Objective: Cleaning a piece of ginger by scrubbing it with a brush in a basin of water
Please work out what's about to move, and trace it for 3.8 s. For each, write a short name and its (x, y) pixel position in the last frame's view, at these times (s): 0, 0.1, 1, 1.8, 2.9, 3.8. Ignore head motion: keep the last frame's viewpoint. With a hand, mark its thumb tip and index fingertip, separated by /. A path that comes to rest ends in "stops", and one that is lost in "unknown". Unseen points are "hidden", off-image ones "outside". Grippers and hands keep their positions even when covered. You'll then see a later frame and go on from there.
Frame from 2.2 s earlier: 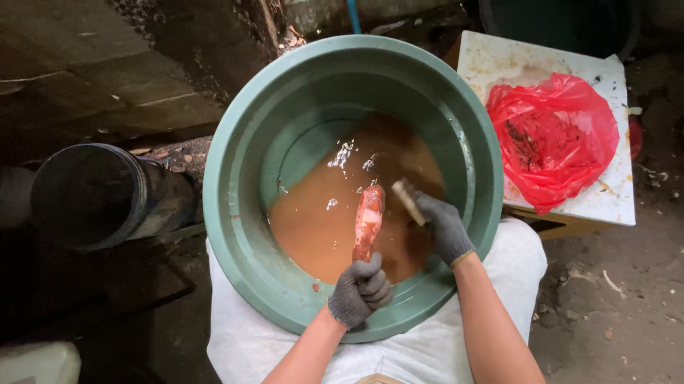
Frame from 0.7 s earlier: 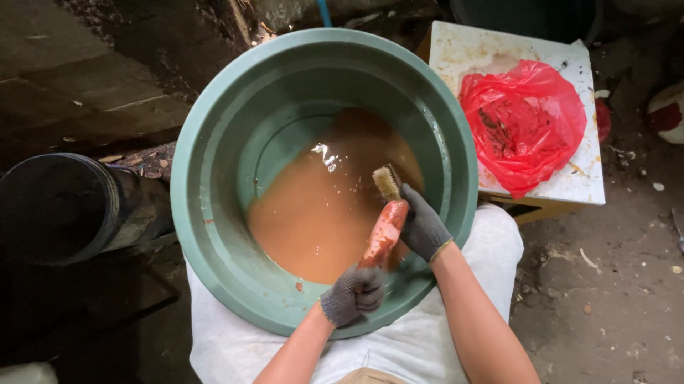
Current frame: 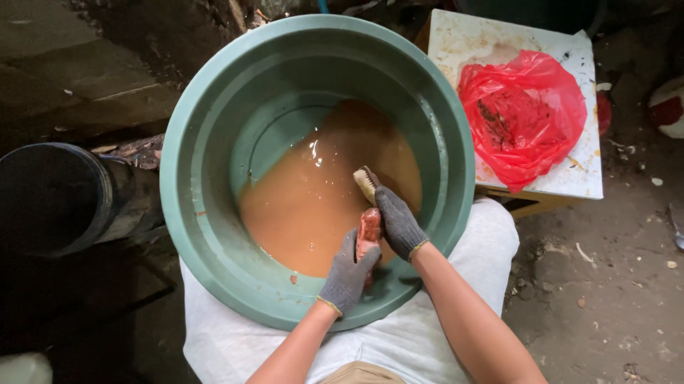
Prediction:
reddish piece of ginger: (368, 241) (365, 245) (336, 222) (347, 222) (349, 226) (344, 228)
left hand: (380, 249)/(366, 229) (377, 248)/(364, 236) (348, 225)/(308, 204) (352, 228)/(317, 206) (351, 230)/(320, 209) (326, 220)/(316, 212)
right hand: (358, 183)/(354, 176) (363, 188)/(355, 176) (368, 197)/(369, 180) (379, 192)/(381, 180) (379, 196)/(381, 180) (370, 199)/(377, 179)

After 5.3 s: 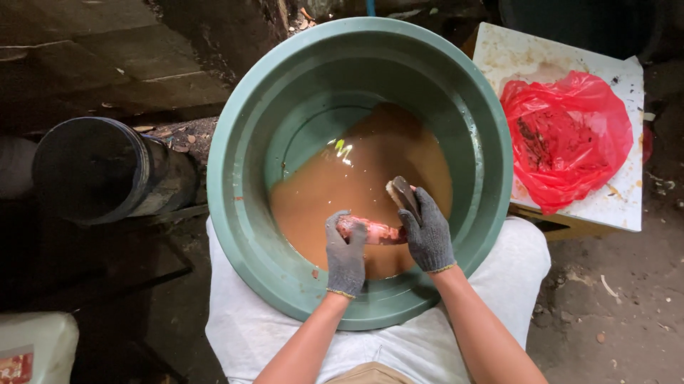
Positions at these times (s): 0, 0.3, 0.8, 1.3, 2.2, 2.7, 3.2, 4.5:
reddish piece of ginger: (371, 231) (371, 230) (368, 231) (371, 230) (390, 216) (394, 210) (394, 212) (392, 219)
small scrubbing brush: (403, 196) (402, 195) (398, 198) (404, 196) (425, 184) (433, 182) (429, 185) (404, 193)
left hand: (360, 221)/(345, 214) (370, 225)/(349, 214) (368, 222)/(344, 214) (364, 225)/(349, 215) (315, 221)/(359, 203) (319, 222)/(364, 205) (329, 224)/(371, 211) (387, 231)/(399, 237)
right hand: (401, 209)/(414, 187) (400, 209)/(416, 186) (394, 212)/(412, 186) (401, 208)/(417, 186) (435, 189)/(426, 198) (443, 189)/(433, 195) (441, 188)/(425, 200) (396, 200)/(411, 183)

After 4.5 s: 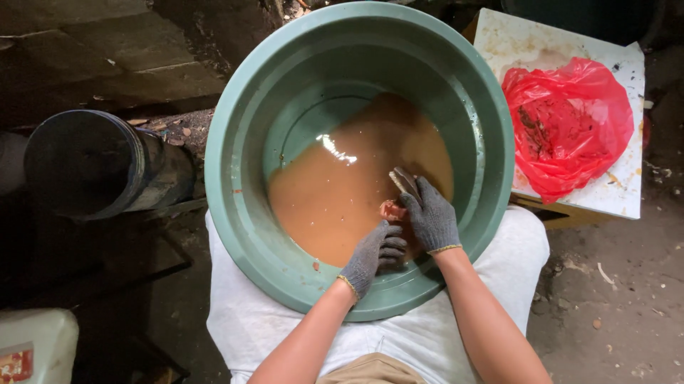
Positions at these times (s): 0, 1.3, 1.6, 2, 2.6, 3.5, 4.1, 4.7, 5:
reddish piece of ginger: (392, 211) (366, 196) (355, 199) (350, 215) (347, 220) (349, 222) (353, 220) (358, 218) (367, 218)
small scrubbing brush: (405, 185) (433, 170) (425, 180) (426, 177) (410, 185) (405, 183) (408, 186) (407, 184) (409, 179)
left hand: (387, 223)/(400, 229) (364, 214)/(357, 207) (351, 221)/(344, 206) (346, 233)/(339, 220) (348, 231)/(343, 223) (351, 230)/(346, 228) (345, 227)/(345, 229) (355, 233)/(347, 224) (362, 230)/(352, 225)
right hand: (397, 191)/(411, 174) (420, 174)/(433, 160) (433, 177)/(430, 177) (436, 177)/(421, 173) (408, 196)/(418, 185) (400, 196)/(415, 178) (404, 197)/(416, 184) (405, 186)/(410, 183) (404, 189)/(421, 170)

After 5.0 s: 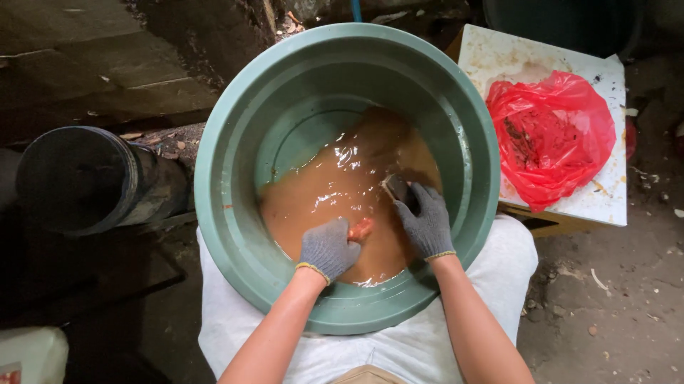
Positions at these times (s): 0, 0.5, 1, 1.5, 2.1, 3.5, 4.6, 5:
reddish piece of ginger: (358, 230) (362, 238) (364, 222) (360, 220) (359, 213) (362, 214) (372, 200) (380, 202)
small scrubbing brush: (398, 191) (398, 193) (399, 194) (397, 196) (396, 192) (384, 204) (414, 187) (419, 186)
left hand: (353, 243)/(343, 237) (370, 247)/(360, 236) (369, 234)/(362, 222) (367, 232)/(362, 219) (363, 229)/(363, 217) (360, 236)/(370, 232) stops
right hand: (393, 201)/(410, 183) (394, 203)/(410, 186) (396, 204)/(409, 193) (395, 208)/(407, 200) (393, 202)/(405, 192) (384, 218)/(391, 194) (416, 187)/(409, 189) (423, 189)/(416, 182)

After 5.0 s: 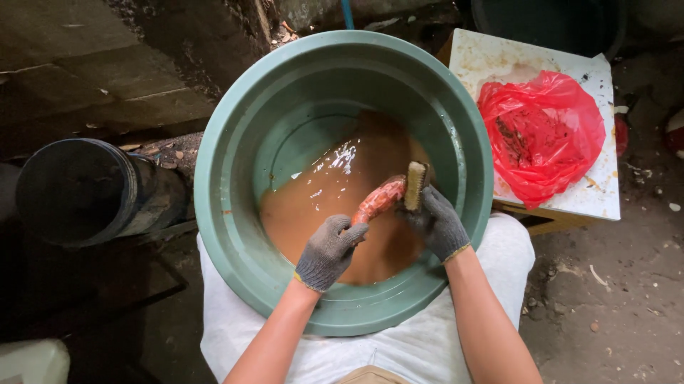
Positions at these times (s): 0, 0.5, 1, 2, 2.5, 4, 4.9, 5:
reddish piece of ginger: (377, 202) (367, 206) (366, 219) (356, 219) (342, 217) (342, 212) (354, 219) (351, 219)
small scrubbing brush: (416, 186) (411, 196) (396, 200) (383, 199) (363, 217) (369, 208) (390, 206) (388, 206)
left hand: (358, 233)/(366, 227) (332, 223)/(332, 193) (369, 238)/(350, 220) (359, 236)/(348, 214) (350, 231)/(339, 213) (357, 225)/(338, 212) (365, 234)/(344, 225) (364, 234)/(341, 226)
right hand: (420, 188)/(413, 182) (414, 197)/(403, 189) (406, 200)/(398, 184) (378, 215)/(391, 193) (360, 234)/(366, 207) (369, 224)/(376, 195) (383, 212)/(393, 197) (380, 209)/(389, 196)

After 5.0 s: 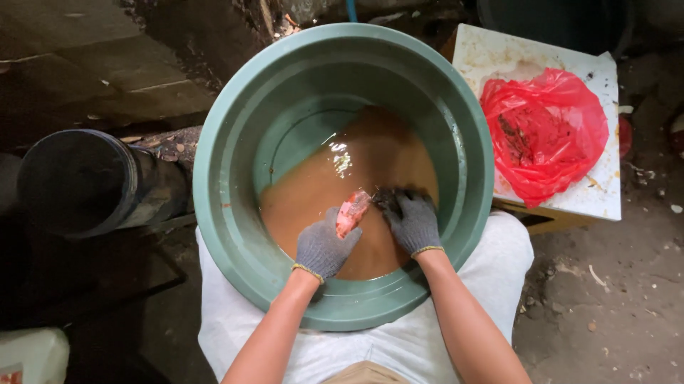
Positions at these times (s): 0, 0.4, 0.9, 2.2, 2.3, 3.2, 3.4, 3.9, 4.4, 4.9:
small scrubbing brush: (388, 203) (394, 188) (382, 195) (378, 199) (386, 189) (391, 196) (382, 189) (378, 197) (390, 189) (364, 212)
left hand: (362, 231)/(340, 222) (364, 232)/(343, 225) (368, 235)/(354, 231) (368, 234)/(353, 224) (375, 236)/(357, 224) (370, 233)/(349, 222) (367, 234)/(347, 225) (362, 234)/(346, 222) (359, 232)/(343, 216) (345, 225)/(339, 212)
right hand: (380, 206)/(389, 193) (388, 195)/(406, 183) (384, 210)/(390, 187) (375, 216)/(384, 191) (384, 201)/(398, 183) (383, 205)/(393, 189) (383, 203)/(392, 184) (378, 213)/(386, 188) (388, 200)/(402, 180) (361, 228)/(368, 201)

